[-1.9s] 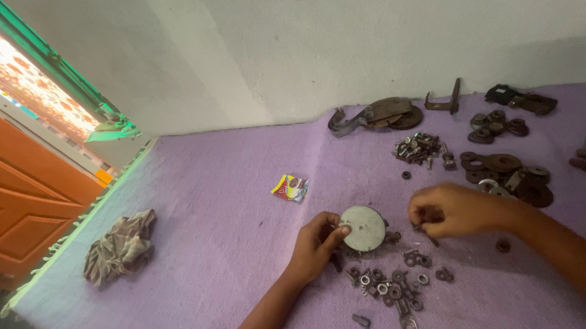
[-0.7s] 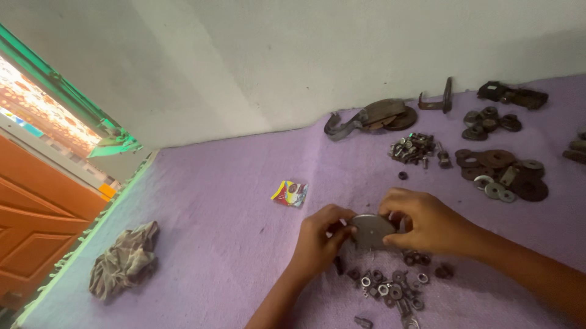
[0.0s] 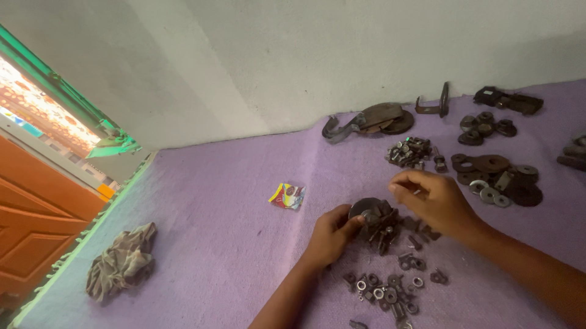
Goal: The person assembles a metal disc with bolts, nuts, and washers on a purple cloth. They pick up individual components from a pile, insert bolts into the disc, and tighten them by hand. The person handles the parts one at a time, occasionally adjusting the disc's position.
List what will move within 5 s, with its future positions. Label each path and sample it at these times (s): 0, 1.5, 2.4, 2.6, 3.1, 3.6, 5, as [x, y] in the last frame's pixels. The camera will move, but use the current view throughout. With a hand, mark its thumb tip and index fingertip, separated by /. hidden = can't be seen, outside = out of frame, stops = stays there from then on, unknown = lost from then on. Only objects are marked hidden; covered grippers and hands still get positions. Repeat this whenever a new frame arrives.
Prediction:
right hand: [396, 193]/[392, 188] [408, 218]/[407, 217] [383, 228]/[369, 211] [388, 216]/[384, 208] [388, 221]/[374, 212] [394, 204]/[389, 188] [388, 232]/[375, 225]

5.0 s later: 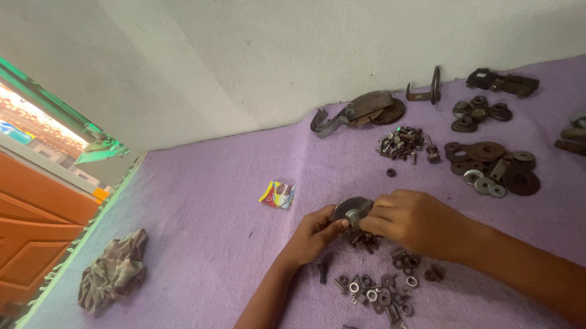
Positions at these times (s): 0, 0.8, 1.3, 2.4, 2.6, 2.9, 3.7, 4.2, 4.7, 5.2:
left hand: [345, 222]/[352, 215] [346, 223]/[352, 219] [348, 224]/[354, 224] [347, 222]/[353, 221] [343, 216]/[350, 218] [341, 216]/[348, 217] [336, 213]/[333, 197] [335, 213]/[335, 200] stops
right hand: [377, 230]/[363, 224] [370, 239]/[359, 227] [363, 255]/[344, 244] [385, 233]/[376, 224] [378, 238]/[359, 226] [372, 241]/[362, 224] [371, 251]/[377, 242] [392, 277]/[411, 269] [369, 241]/[383, 238] [369, 239]/[378, 225]

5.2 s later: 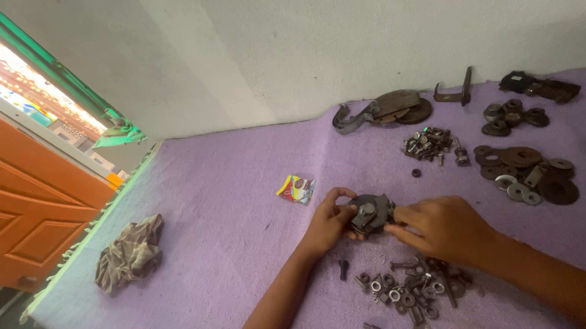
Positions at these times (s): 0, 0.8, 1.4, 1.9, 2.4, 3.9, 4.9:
thick hex bolt: hidden hidden hidden hidden hidden [392, 254] [406, 269]
left hand: [354, 206]/[356, 197] [353, 206]/[353, 196] [354, 210]/[359, 199] [356, 208]/[355, 191] [356, 207]/[352, 186] stops
right hand: [391, 235]/[400, 221] [396, 268]/[406, 252] [368, 241]/[374, 234] [387, 210]/[389, 199] [399, 223]/[405, 227] [380, 257]/[382, 249] [397, 198]/[398, 193]

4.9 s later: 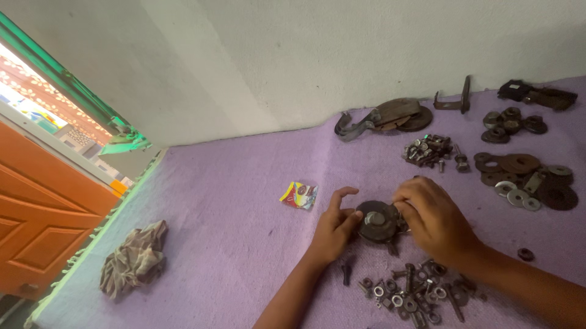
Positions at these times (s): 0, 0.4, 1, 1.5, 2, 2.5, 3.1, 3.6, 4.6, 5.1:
right hand: [400, 207]/[401, 202] [401, 216]/[403, 215] [392, 217]/[394, 214] [386, 226]/[385, 218] [406, 197]/[403, 196] [398, 219]/[391, 195] [414, 194]/[416, 189] [392, 213]/[392, 201] [390, 224]/[385, 206] [392, 226]/[387, 214]

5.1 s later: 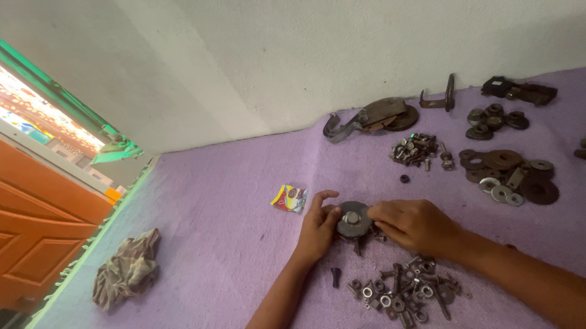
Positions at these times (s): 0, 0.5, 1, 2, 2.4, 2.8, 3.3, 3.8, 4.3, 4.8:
left hand: [338, 209]/[337, 195] [338, 209]/[337, 195] [338, 210]/[336, 195] [341, 210]/[337, 194] [341, 211]/[335, 196] [342, 211]/[336, 194] [339, 209]/[328, 194] [330, 205]/[320, 193] [334, 206]/[326, 192] [342, 211]/[347, 198]
right hand: [377, 225]/[372, 213] [378, 224]/[376, 209] [390, 208]/[391, 198] [386, 228]/[389, 218] [392, 212]/[385, 220] [380, 235]/[376, 218] [384, 222]/[387, 208] [383, 218]/[378, 210] [377, 226]/[372, 213] [375, 220]/[373, 213]

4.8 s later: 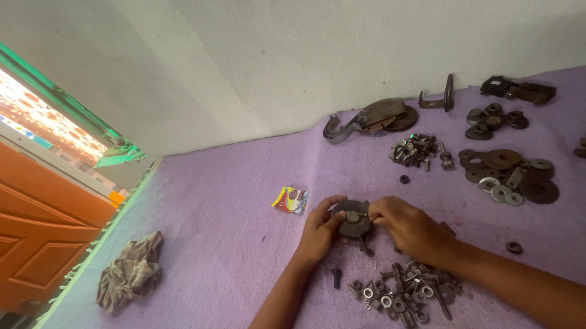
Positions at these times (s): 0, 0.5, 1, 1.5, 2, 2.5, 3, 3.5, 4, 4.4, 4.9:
right hand: [376, 221]/[373, 214] [389, 232]/[385, 230] [373, 245]/[368, 219] [384, 225]/[379, 212] [376, 235]/[369, 213] [385, 233]/[379, 230] [374, 234]/[371, 229] [371, 247]/[365, 238] [371, 236]/[363, 222] [373, 237]/[370, 227] [378, 231]/[374, 225]

